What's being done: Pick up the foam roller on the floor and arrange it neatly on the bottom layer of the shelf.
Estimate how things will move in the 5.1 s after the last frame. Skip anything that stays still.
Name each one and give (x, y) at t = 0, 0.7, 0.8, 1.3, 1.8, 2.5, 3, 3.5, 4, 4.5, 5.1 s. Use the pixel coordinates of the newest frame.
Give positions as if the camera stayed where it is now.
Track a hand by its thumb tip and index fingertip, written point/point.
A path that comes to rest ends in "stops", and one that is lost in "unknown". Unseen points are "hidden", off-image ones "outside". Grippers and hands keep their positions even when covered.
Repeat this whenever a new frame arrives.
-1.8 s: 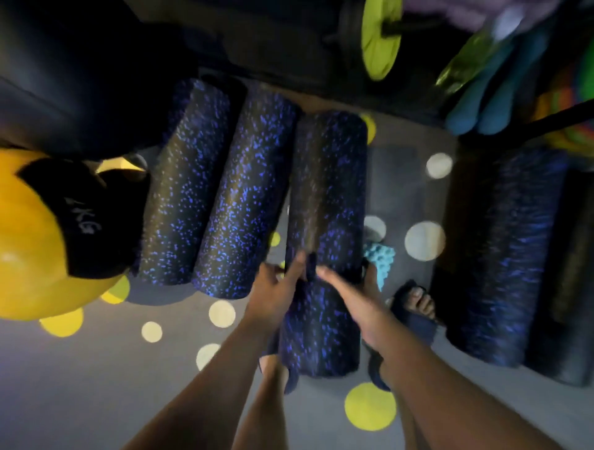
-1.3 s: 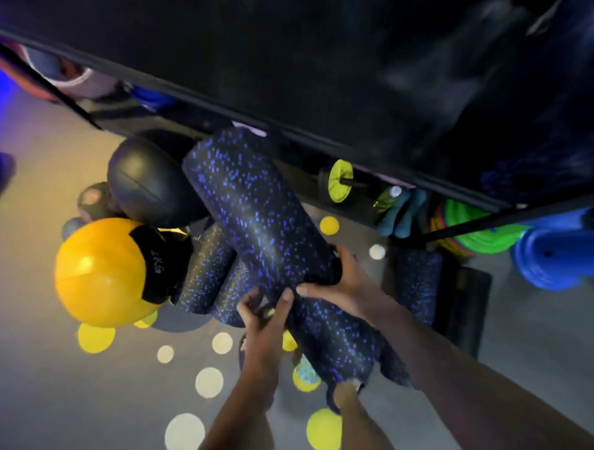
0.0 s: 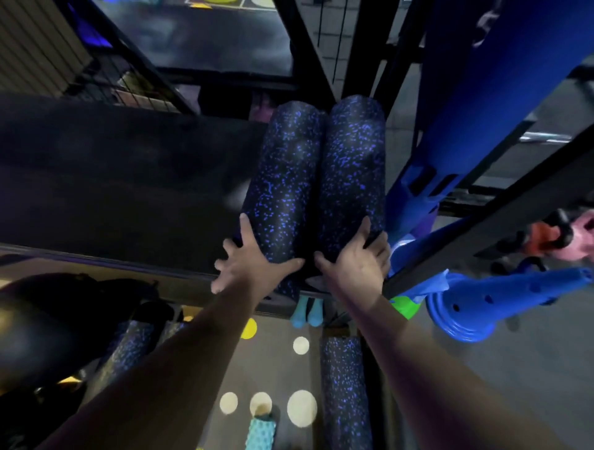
blue-speckled black foam roller: (353, 184) (324, 177) (324, 178) (280, 235) (280, 235) (280, 235) (280, 235) (175, 184) (255, 186) (284, 183) (347, 188)
blue-speckled black foam roller: (283, 190) (268, 179) (270, 181) (161, 167) (161, 167) (161, 167) (161, 167) (161, 167) (161, 167) (161, 167) (260, 169)
blue-speckled black foam roller: (145, 406) (145, 406) (145, 406) (145, 406) (157, 390) outside outside outside (44, 189) (131, 163) (170, 175)
left hand: (305, 263)/(241, 213) (294, 231)/(226, 197) (292, 222)/(226, 199) outside/(88, 449) (115, 428)/(113, 425) outside outside outside (18, 199)/outside (118, 194)/(77, 163) (162, 219)/(129, 175)
right hand: (317, 252)/(372, 220) (301, 257)/(349, 212) (300, 256)/(349, 212) (157, 405)/(181, 374) (125, 426)/(163, 424) outside outside/(11, 370) (78, 239)/(113, 233) (174, 236)/(215, 208) (194, 199)/(227, 182) (245, 245)/(257, 210)

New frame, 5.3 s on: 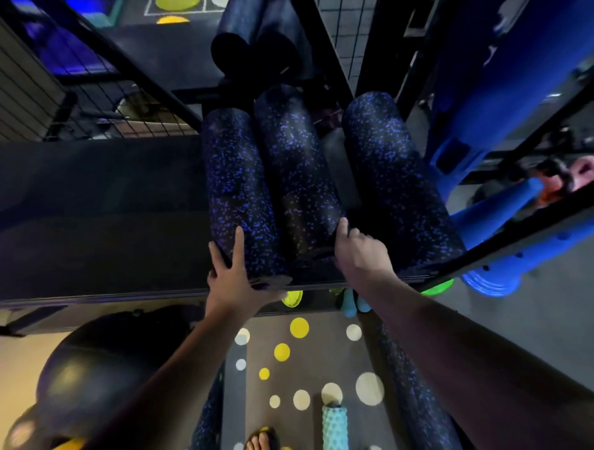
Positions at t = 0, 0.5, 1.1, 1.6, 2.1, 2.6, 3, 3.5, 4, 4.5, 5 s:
blue-speckled black foam roller: (300, 174) (329, 197) (340, 189) (271, 200) stops
blue-speckled black foam roller: (241, 195) (258, 192) (274, 196) (271, 226) (271, 226) (271, 226) (271, 226) (271, 226) (202, 187) (207, 160) (212, 156)
blue-speckled black foam roller: (210, 413) (210, 413) (210, 413) (210, 413) (210, 413) (183, 421) (221, 428) outside (100, 441) (64, 379) (41, 345)
left hand: (287, 292)/(239, 227) (284, 277)/(268, 220) (274, 285)/(281, 227) (263, 324)/(225, 265) outside (160, 447)/(155, 442) (196, 437)/(191, 427) outside outside/(43, 433) (64, 417)/(10, 358) (52, 367)/outside
right hand: (340, 243)/(348, 217) (379, 277)/(368, 248) (386, 272)/(383, 231) (310, 329)/(309, 265) outside/(202, 424) (182, 440)/(210, 425) (210, 425)/(220, 433) outside (159, 310)/(174, 287) (198, 269)/(214, 233) (203, 231)/(186, 195)

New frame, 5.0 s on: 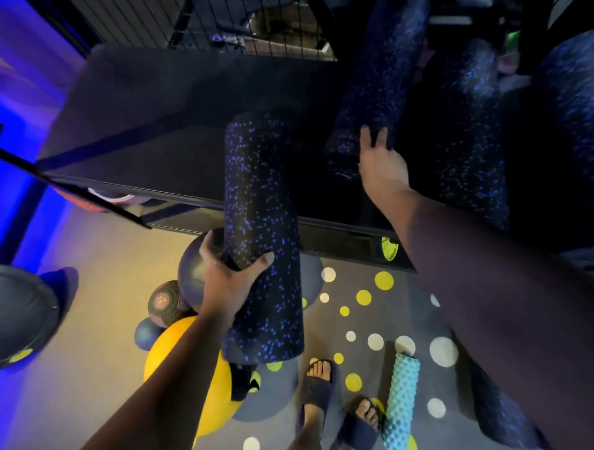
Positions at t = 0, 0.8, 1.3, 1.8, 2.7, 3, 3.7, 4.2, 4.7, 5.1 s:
blue-speckled black foam roller: (381, 88) (401, 126) (467, 152) (462, 152) (512, 199) stops
blue-speckled black foam roller: (262, 237) (296, 191) (377, 147) (380, 144) (368, 156) stops
blue-speckled black foam roller: (497, 408) (497, 408) (497, 408) (497, 408) (497, 408) (497, 408) (503, 363) outside outside outside
plain black foam roller: (557, 346) (557, 346) (557, 346) (557, 346) (557, 346) (557, 346) (557, 370) outside outside outside
left hand: (275, 256)/(219, 230) (321, 195)/(248, 172) (416, 161)/(343, 132) (417, 205)/(392, 160) (531, 336)/(527, 322) outside (534, 397)/(482, 366) outside outside outside/(490, 292)
right hand: (375, 166)/(368, 126) (415, 213)/(413, 159) (475, 246)/(505, 191) (472, 240)/(495, 197) outside outside (544, 420)/(587, 414) outside outside outside

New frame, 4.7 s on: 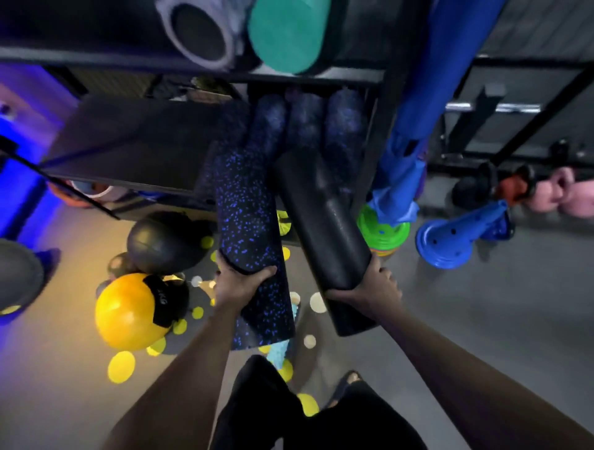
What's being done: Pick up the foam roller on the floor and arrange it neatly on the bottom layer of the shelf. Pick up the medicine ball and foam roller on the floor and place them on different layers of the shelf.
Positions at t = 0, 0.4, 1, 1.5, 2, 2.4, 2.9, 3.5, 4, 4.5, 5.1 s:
blue-speckled black foam roller: (252, 246) (222, 192) (270, 137) (263, 135) (257, 135) hidden hidden hidden hidden hidden hidden
plain black foam roller: (327, 239) (268, 166) (308, 131) (302, 132) (300, 136) hidden hidden hidden hidden hidden hidden
yellow and black 2KG medicine ball: (137, 311) (137, 311) (137, 311) (137, 311) (137, 311) (137, 311) (137, 311) (137, 311) (153, 325) (50, 288) (110, 192)
left hand: (277, 269)/(220, 248) (225, 194)/(198, 190) (262, 149)/(251, 142) (267, 187)/(249, 153) (191, 280)/(179, 264) (125, 307)/(125, 299) outside/(25, 320) (77, 286)/(79, 297) (87, 298)/(102, 300) outside outside
right hand: (324, 295)/(375, 254) (255, 200)/(306, 194) (305, 148)/(338, 143) (307, 166)/(322, 155) (251, 261)/(255, 257) (197, 309)/(203, 306) (70, 313)/(75, 316) (123, 280)/(137, 282) (131, 278)/(147, 288) (1, 232)/(21, 235) (20, 124)/(73, 144)

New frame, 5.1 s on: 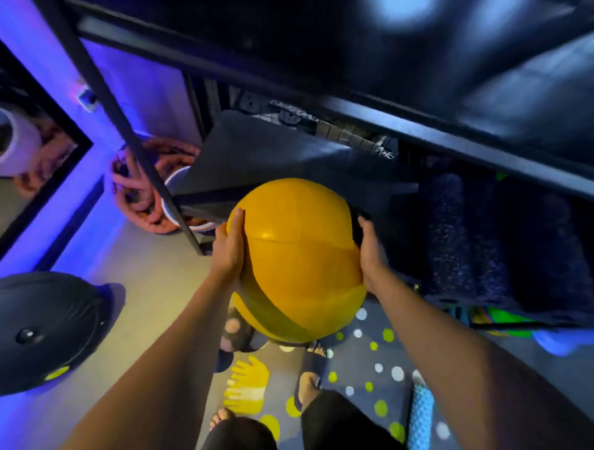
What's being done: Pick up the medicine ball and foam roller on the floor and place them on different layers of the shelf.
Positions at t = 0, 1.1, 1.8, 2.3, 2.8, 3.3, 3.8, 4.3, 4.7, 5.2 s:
yellow and black 2KG medicine ball: (297, 260) (329, 210) (313, 203) (379, 200) (397, 202) stops
large black medicine ball: (296, 304) (296, 304) (296, 304) (296, 304) (296, 304) (292, 303) (296, 324) (275, 331) (226, 258) (270, 188)
left hand: (238, 206)/(239, 213) (347, 195)/(317, 173) (282, 196)/(279, 201) (359, 208)/(360, 216) (299, 281)/(298, 277) (255, 301)/(259, 308) (255, 311)/(267, 314) (227, 320)/(240, 322) (160, 249)/(178, 247) (253, 170)/(230, 164)
right hand: (363, 217)/(357, 228) (382, 215)/(399, 207) (367, 203)/(366, 206) (433, 227)/(429, 238) (367, 289)/(365, 292) (305, 283)/(320, 280) (311, 286)/(325, 294) (304, 284)/(313, 293) (277, 207)/(287, 219) (328, 173)/(327, 182)

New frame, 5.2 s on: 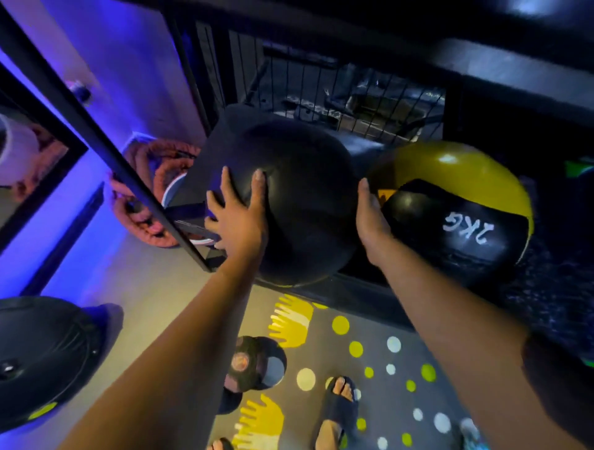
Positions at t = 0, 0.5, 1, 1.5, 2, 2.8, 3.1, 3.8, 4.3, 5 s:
large black medicine ball: (283, 199) (285, 188) (289, 176) (283, 186) stops
left hand: (257, 175)/(226, 168) (251, 143)/(218, 154) (287, 204)/(254, 172) (271, 331)/(274, 313) outside outside outside unknown
right hand: (364, 178)/(361, 189) (320, 196)/(350, 171) (334, 181)/(365, 179) (333, 355)/(351, 345) outside outside outside unknown

